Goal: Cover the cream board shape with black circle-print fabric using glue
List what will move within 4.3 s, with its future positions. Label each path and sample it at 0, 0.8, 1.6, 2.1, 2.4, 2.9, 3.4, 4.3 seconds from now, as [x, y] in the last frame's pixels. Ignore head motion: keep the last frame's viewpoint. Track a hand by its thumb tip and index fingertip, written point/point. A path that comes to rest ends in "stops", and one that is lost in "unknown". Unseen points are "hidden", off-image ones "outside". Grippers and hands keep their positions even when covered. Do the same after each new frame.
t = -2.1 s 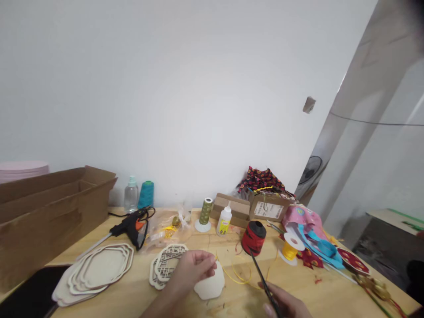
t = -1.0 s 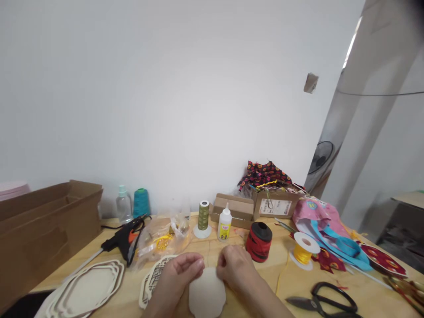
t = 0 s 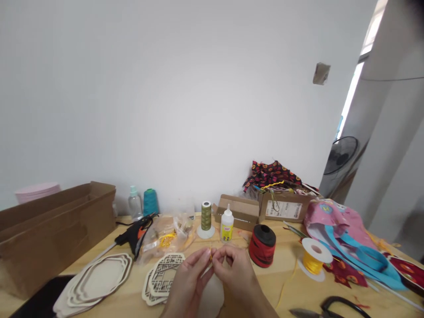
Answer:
black scissors: [331, 310] [331, 310] [331, 310] [331, 310] [331, 310] [331, 310] [331, 310] outside
long yellow cord: [281, 292] [233, 298] [237, 298] [237, 298] [237, 298] [237, 296] [276, 293] [257, 305]
short yellow cord piece: [211, 254] [212, 265] [214, 267] [213, 267] [214, 267] [213, 252] [211, 263] [228, 282]
left hand: [212, 251]/[213, 250] [214, 256]/[213, 248] [217, 257]/[221, 264] [217, 257]/[221, 262] [218, 258]/[222, 266] [213, 252]/[217, 264] [208, 259]/[212, 262] [235, 282]/[233, 296]
right hand: [216, 258]/[213, 265] [213, 254]/[207, 252] [216, 249]/[213, 256] [215, 252]/[213, 264] [215, 253]/[213, 261] [219, 248]/[215, 251] [215, 259]/[207, 262] outside/[323, 314]

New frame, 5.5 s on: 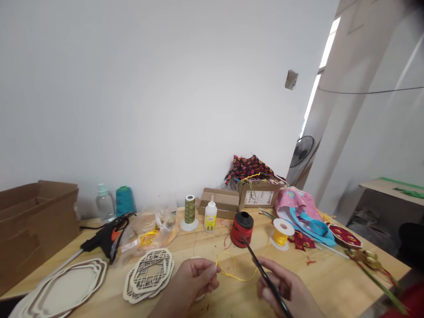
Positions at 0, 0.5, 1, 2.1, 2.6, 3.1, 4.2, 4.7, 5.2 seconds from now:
black scissors: [265, 276] [230, 266] [231, 262] hidden hidden [231, 283] [240, 284] [280, 265] [287, 264]
long yellow cord: [237, 277] [216, 263] [217, 268] [241, 278] [240, 279] [239, 278] [231, 276] [231, 276] [244, 268]
short yellow cord piece: [217, 263] [216, 260] [215, 273] [210, 253] [208, 251] [211, 258] [212, 262] [210, 256] [179, 247]
left hand: [220, 264]/[219, 274] [217, 266]/[218, 284] [215, 261]/[221, 283] [210, 253]/[211, 259] [209, 253]/[209, 258] [214, 257]/[209, 269] [214, 258]/[208, 272] [212, 256]/[212, 265] [182, 246]/[182, 247]
right hand: [260, 289]/[251, 260] [212, 278]/[219, 242] [213, 267]/[220, 239] unknown

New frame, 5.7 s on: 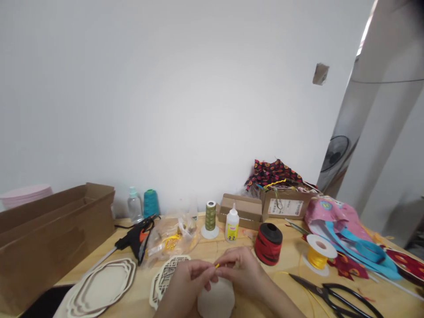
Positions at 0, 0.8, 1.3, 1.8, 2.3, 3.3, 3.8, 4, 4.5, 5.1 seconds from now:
left hand: [217, 268]/[220, 280] [225, 261]/[226, 273] [223, 265]/[221, 260] [222, 271]/[222, 262] [220, 268]/[218, 263] [225, 271]/[222, 286] [222, 266]/[218, 262] [226, 267]/[225, 266] [222, 264]/[221, 266] [221, 261]/[222, 267]
right hand: [213, 271]/[210, 272] [223, 258]/[222, 263] [238, 261]/[238, 268] [226, 266]/[221, 272] [219, 267]/[218, 271] [220, 269]/[218, 273] [222, 257]/[223, 268] [222, 256]/[223, 268] [223, 261]/[218, 266] [224, 263]/[217, 265]

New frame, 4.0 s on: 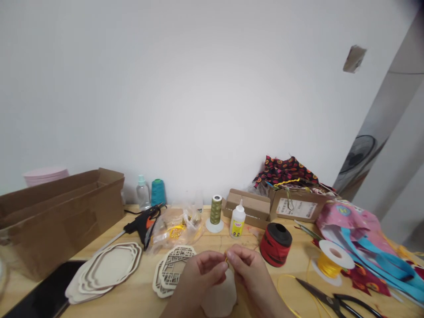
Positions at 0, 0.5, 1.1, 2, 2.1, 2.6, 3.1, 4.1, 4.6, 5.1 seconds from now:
short yellow cord piece: [227, 258] [224, 259] [224, 260] [223, 263] [223, 263] [224, 262] [227, 258] [226, 259] [226, 269] [228, 261]
left hand: [230, 264]/[229, 262] [227, 260]/[225, 261] [225, 257]/[226, 263] [224, 257]/[226, 269] [223, 256]/[226, 268] [224, 264]/[223, 264] [228, 263]/[231, 261] [224, 258]/[226, 264] [233, 269]/[233, 284] [230, 265]/[233, 268]
right hand: [227, 252]/[226, 264] [227, 257]/[222, 261] [228, 260]/[221, 260] [227, 261]/[222, 264] [228, 262]/[223, 265] [228, 262]/[224, 265] [233, 259]/[228, 261] [231, 259]/[226, 258] [227, 268]/[221, 271] [227, 257]/[226, 266]

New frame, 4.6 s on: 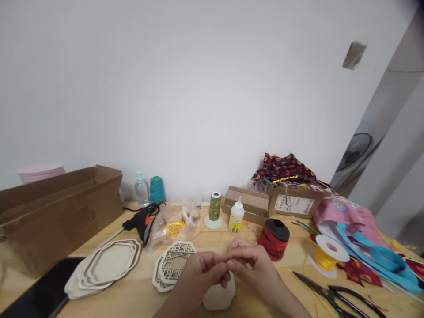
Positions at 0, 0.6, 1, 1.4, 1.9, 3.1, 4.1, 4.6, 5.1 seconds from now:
white glue bottle with yellow label: [236, 217] [236, 217] [236, 217] [232, 217] [221, 238] [226, 229] [222, 233] stops
short yellow cord piece: [225, 263] [227, 256] [224, 259] [204, 237] hidden hidden hidden hidden hidden
left hand: [231, 264]/[232, 277] [229, 259]/[231, 263] [224, 252]/[222, 261] [205, 238]/[206, 237] [206, 237]/[207, 237] [215, 301]/[227, 294] [216, 301]/[227, 290] [216, 302]/[226, 294] [214, 307]/[226, 291]
right hand: [226, 263]/[220, 265] [226, 252]/[225, 261] [238, 226]/[245, 208] [233, 218]/[234, 203] [229, 239]/[226, 228] [214, 237]/[221, 230] [212, 242]/[218, 236] stops

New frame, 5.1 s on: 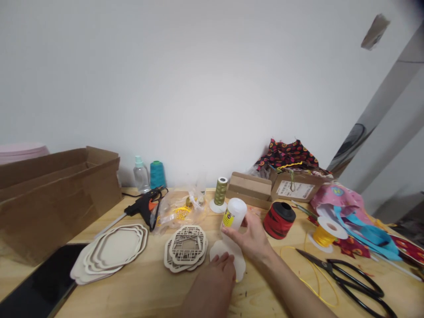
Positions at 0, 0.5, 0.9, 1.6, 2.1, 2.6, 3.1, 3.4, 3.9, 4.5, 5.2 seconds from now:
left hand: [227, 282]/[236, 268] [228, 277]/[236, 261] [228, 277]/[235, 261] [229, 277]/[235, 259] [227, 276]/[235, 262] stops

